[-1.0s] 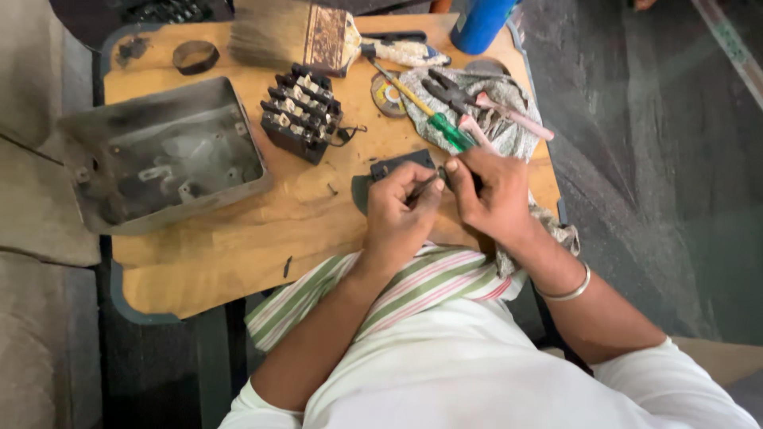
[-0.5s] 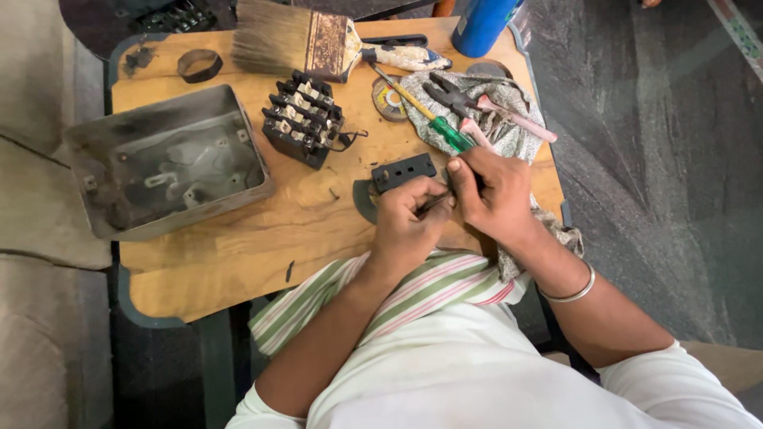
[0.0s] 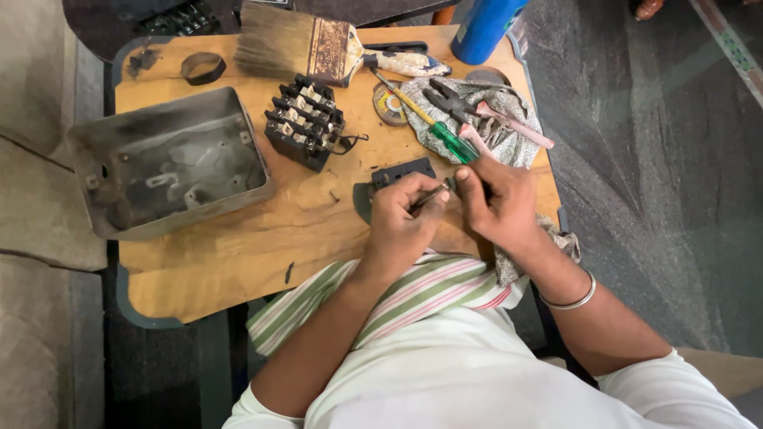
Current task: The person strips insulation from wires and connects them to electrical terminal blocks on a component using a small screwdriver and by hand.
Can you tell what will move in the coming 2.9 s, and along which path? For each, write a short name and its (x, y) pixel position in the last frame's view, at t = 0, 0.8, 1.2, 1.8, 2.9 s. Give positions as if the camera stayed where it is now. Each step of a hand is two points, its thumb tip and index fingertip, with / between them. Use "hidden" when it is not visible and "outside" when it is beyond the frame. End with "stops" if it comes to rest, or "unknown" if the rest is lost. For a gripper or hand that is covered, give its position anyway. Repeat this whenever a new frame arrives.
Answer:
small metal contact strip: (429, 195) (431, 201) (436, 206) (448, 192) (450, 180)
small grey piece of sandpaper: (453, 185) (452, 191) (454, 188) (488, 184) (466, 192)
left hand: (446, 195)/(446, 198) (447, 202)/(444, 204) (453, 206)/(450, 205) (451, 202)/(453, 189) (451, 186)/(455, 181)
right hand: (461, 173)/(473, 192) (459, 173)/(466, 184) (463, 170)/(473, 189) (502, 159)/(492, 182) (473, 178)/(482, 178)

